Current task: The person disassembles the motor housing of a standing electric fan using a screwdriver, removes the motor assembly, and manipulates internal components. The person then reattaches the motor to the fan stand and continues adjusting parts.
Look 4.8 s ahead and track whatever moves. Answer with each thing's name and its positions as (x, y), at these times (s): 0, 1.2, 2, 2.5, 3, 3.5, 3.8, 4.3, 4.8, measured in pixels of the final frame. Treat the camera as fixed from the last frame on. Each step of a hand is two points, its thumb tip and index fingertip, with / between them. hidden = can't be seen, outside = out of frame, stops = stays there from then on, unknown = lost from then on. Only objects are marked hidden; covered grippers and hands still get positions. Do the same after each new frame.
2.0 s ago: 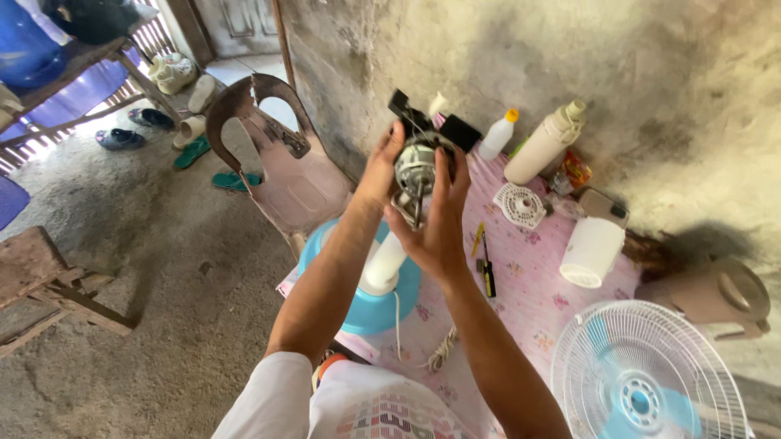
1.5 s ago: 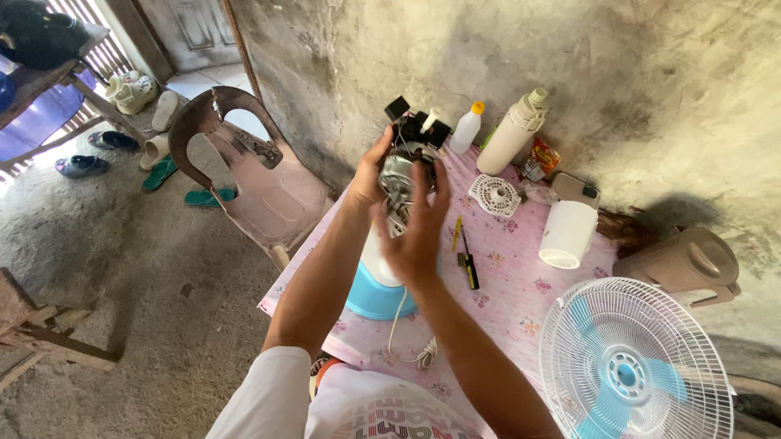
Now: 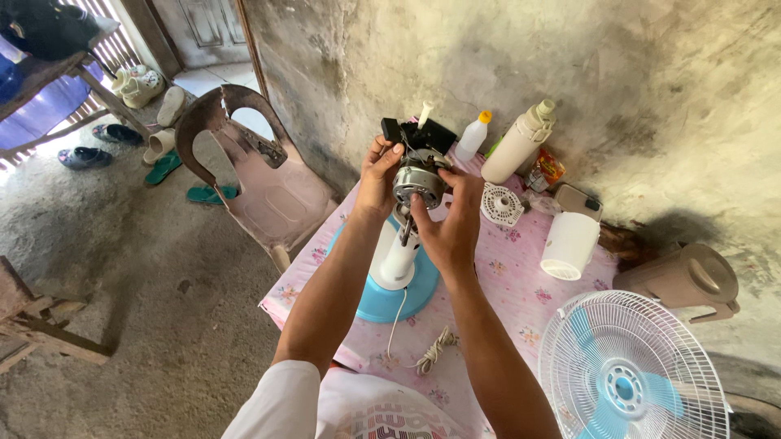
metal fan motor assembly with black gearbox and white knob: (419, 178) (427, 192) (432, 201) (426, 198) (426, 199) (420, 194) stops
left hand: (399, 147)/(391, 143) (397, 149)/(412, 167) (381, 199)/(379, 205) (447, 225)/(450, 215) (451, 220)/(450, 206) stops
right hand: (415, 197)/(442, 171) (489, 167)/(470, 158) (487, 188)/(510, 172) (484, 200)/(494, 175) (476, 204)/(496, 182) (490, 191)/(498, 185) (487, 181)/(497, 181) (487, 185)/(492, 169) (492, 183)/(494, 161)

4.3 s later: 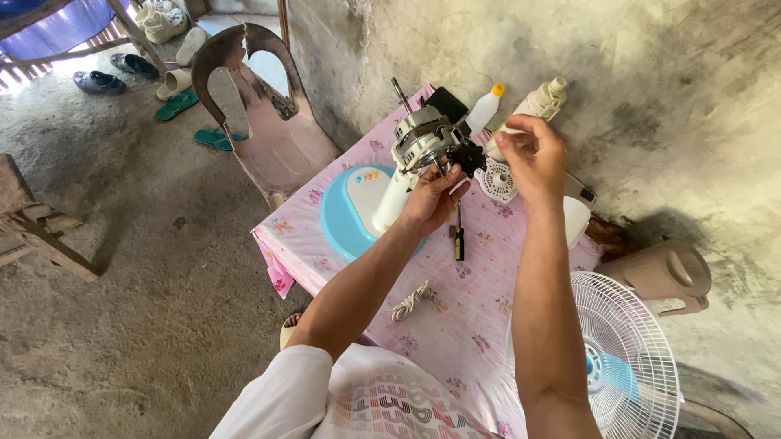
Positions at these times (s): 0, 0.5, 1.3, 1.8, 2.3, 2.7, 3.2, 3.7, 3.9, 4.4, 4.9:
left hand: (454, 170)/(450, 161) (456, 170)/(452, 159) (458, 168)/(456, 165) (455, 168)/(454, 164) (452, 169)/(453, 167) (455, 172)/(454, 169) (455, 172)/(454, 169) (454, 171)/(454, 169) (454, 170)/(456, 166) (458, 170)/(460, 162) (468, 168)/(471, 160)
right hand: (498, 136)/(507, 121) (504, 136)/(510, 114) (501, 133)/(499, 134) (497, 134)/(505, 136) (498, 145)/(500, 145) (493, 137)/(507, 159) (500, 146)/(504, 136) stops

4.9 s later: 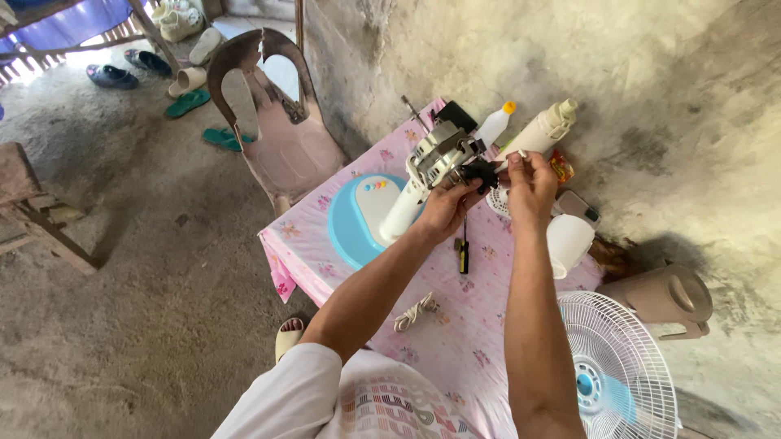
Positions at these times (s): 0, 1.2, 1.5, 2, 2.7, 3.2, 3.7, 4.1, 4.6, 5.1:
left hand: (474, 182)/(478, 174) (473, 184)/(477, 175) (472, 184)/(476, 174) (472, 184)/(472, 173) (474, 184)/(474, 175) (474, 185)/(473, 177) (473, 188)/(474, 179) (474, 187)/(474, 181) (475, 189)/(475, 183) (467, 225)/(477, 217)
right hand: (513, 154)/(507, 156) (506, 154)/(528, 139) (510, 158)/(516, 139) (527, 140)/(496, 151) (518, 147)/(497, 153) (510, 153)/(511, 147) (505, 146)/(516, 168) (505, 153)/(512, 163) (511, 162)/(509, 149) (527, 174)/(516, 148)

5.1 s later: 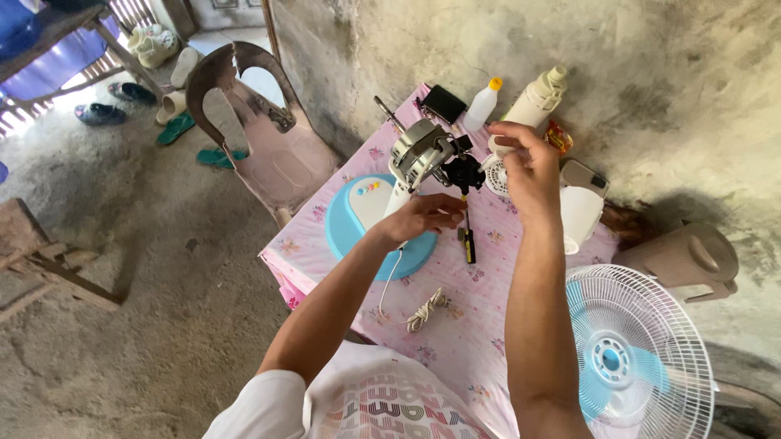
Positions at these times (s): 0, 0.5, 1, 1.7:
metal fan motor assembly with black gearbox and white knob: (427, 154) (449, 157) (449, 152) (455, 148)
left hand: (456, 218)/(466, 206) (441, 180)/(446, 174) (440, 170)/(430, 125) (439, 144)/(428, 110)
right hand: (508, 157)/(493, 131) (496, 152)/(491, 137) (471, 182)/(488, 140) (471, 168)/(489, 144)

